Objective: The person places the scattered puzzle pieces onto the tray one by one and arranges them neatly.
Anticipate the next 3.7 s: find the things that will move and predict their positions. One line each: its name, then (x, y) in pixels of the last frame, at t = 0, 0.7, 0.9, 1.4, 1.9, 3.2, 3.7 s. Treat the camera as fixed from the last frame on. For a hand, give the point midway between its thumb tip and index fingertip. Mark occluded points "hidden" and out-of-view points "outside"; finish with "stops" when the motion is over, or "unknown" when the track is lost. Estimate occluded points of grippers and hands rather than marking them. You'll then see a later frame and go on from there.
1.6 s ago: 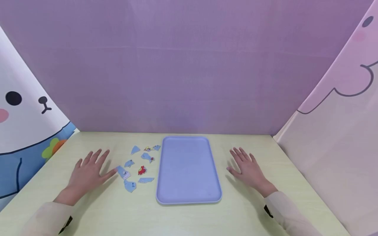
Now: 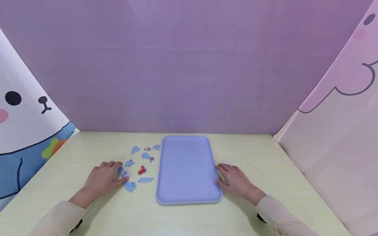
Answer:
blue puzzle piece with pale pink end: (123, 172) (124, 172) (124, 172) (124, 172) (124, 169) (151, 162) (162, 156)
left hand: (122, 173) (123, 172) (123, 173) (124, 172) (123, 169) (152, 161) (162, 155)

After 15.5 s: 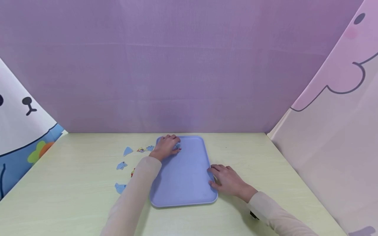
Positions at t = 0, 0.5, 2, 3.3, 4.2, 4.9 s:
left hand: (179, 146) (176, 149) (152, 150) (142, 149) stops

